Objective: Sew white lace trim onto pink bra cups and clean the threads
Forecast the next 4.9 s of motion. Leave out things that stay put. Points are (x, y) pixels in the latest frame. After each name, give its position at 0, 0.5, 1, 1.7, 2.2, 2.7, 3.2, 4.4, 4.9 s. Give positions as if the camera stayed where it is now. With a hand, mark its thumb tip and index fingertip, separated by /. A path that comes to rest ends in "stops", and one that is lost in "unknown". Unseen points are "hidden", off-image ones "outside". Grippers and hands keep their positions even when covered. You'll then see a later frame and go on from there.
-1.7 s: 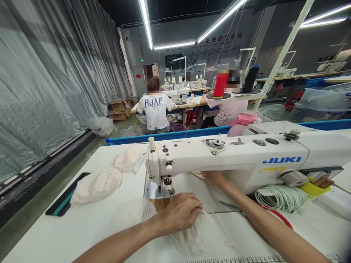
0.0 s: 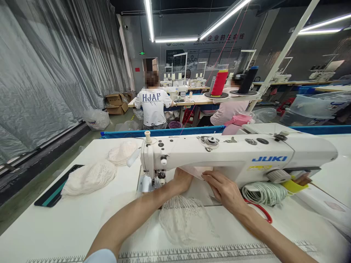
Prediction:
white lace cup piece with mesh backing: (121, 210) (121, 210) (121, 210) (121, 210) (121, 210) (121, 210) (145, 217) (141, 224) (140, 223)
white lace cup piece: (185, 219) (185, 219) (185, 219) (185, 219) (185, 219) (184, 218) (183, 181) (192, 190) (192, 190)
sheer white mesh piece: (199, 172) (223, 199) outside outside outside (183, 221) (187, 186) (197, 194) (197, 194)
left hand: (193, 172)/(196, 170) (198, 177)/(197, 170) (224, 253)/(221, 255) outside outside (167, 208)/(171, 198) (132, 229)/(133, 222) (141, 197)/(142, 202) (140, 196)/(139, 204)
right hand: (210, 179)/(200, 177) (284, 225)/(267, 220) outside outside outside (187, 198)/(189, 199) (174, 200)/(171, 193) unknown

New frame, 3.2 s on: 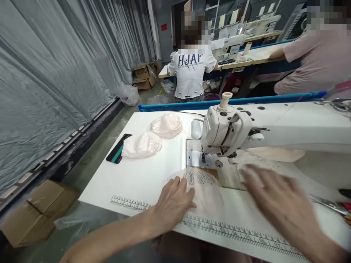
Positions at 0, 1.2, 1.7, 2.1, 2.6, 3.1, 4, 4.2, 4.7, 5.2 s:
white lace cup piece with mesh backing: (200, 191) (193, 195) (193, 194) (208, 199) (212, 198) (205, 197) (203, 194) (203, 193) (205, 194) (204, 175)
white lace cup piece: (253, 165) (270, 177) stops
sheer white mesh piece: (257, 172) (278, 184) stops
left hand: (190, 199)/(189, 193) (195, 172)/(195, 177) (194, 171)/(192, 178) (203, 176)/(202, 181) (203, 179)/(201, 185) (202, 177)/(203, 184) (195, 172)/(197, 169) (194, 171)/(198, 169) (202, 175)/(199, 178) (198, 155)/(201, 162)

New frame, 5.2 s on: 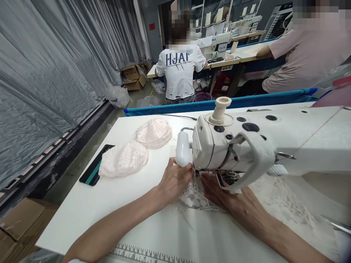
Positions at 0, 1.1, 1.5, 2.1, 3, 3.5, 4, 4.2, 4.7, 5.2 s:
white lace cup piece with mesh backing: (196, 197) (204, 188) (200, 187) (200, 188) (198, 184) (197, 178) (193, 177) (193, 176) stops
left hand: (189, 171)/(192, 179) (200, 195)/(203, 198) (199, 204)/(204, 207) (200, 207)/(202, 207) (199, 205)/(204, 204) (191, 179)/(198, 179) (192, 188)/(196, 190) stops
right hand: (209, 186)/(204, 183) (218, 205)/(209, 206) (221, 212)/(212, 215) (220, 211)/(210, 211) (215, 219)/(206, 198) (208, 193)/(202, 181) (215, 199)/(207, 187) (214, 204)/(207, 188) (220, 197)/(221, 200) (212, 209)/(205, 192)

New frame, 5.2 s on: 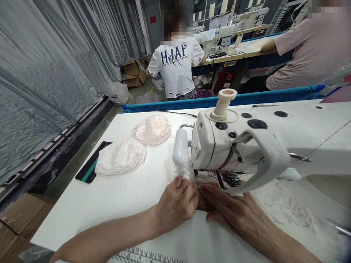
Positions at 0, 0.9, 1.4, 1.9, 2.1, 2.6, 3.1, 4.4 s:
white lace cup piece with mesh backing: (189, 174) (190, 171) (182, 227) (184, 262) outside outside outside hidden
left hand: (191, 189)/(195, 190) (191, 180)/(188, 168) (182, 207)/(181, 206) (192, 248)/(183, 238) outside outside outside unknown
right hand: (210, 209)/(203, 192) (210, 196)/(203, 179) (201, 210)/(200, 191) (195, 239)/(202, 240) outside outside unknown

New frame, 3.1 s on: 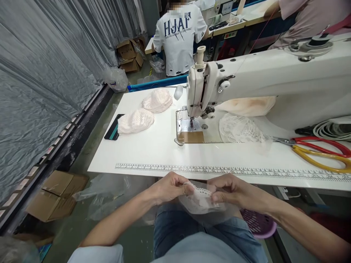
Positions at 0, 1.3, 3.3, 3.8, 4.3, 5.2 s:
white lace cup piece with mesh backing: (204, 202) (229, 217) (187, 133) (183, 125) (181, 123) (183, 168)
left hand: (200, 189)/(196, 197) (212, 204)/(211, 201) (191, 121)/(194, 126) (191, 132)/(193, 138) (188, 129)/(191, 132) (183, 151)/(181, 143)
right hand: (211, 199)/(214, 205) (223, 194)/(214, 189) (203, 126)/(196, 129) (201, 130)/(197, 132) (202, 130)/(196, 131) (187, 148)/(186, 145)

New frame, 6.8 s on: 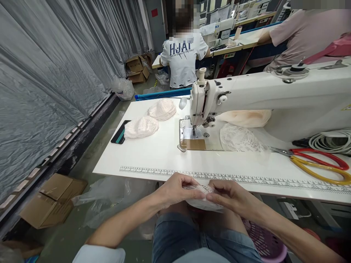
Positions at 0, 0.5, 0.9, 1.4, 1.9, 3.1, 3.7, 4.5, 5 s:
white lace cup piece with mesh backing: (204, 197) (201, 192) (203, 199) (203, 199) (199, 193) (188, 151) (189, 144) (189, 134) (187, 132)
left hand: (209, 197)/(204, 194) (202, 182)/(196, 183) (204, 185)/(198, 187) (207, 200)/(202, 195) (200, 194)/(196, 190) unknown
right hand: (205, 196)/(218, 201) (207, 194)/(215, 198) (211, 203)/(215, 203) (206, 196)/(221, 201) (201, 188)/(211, 196) (208, 144)/(198, 143) (205, 147)/(197, 145) (202, 146)/(196, 143) (203, 143)/(198, 144)

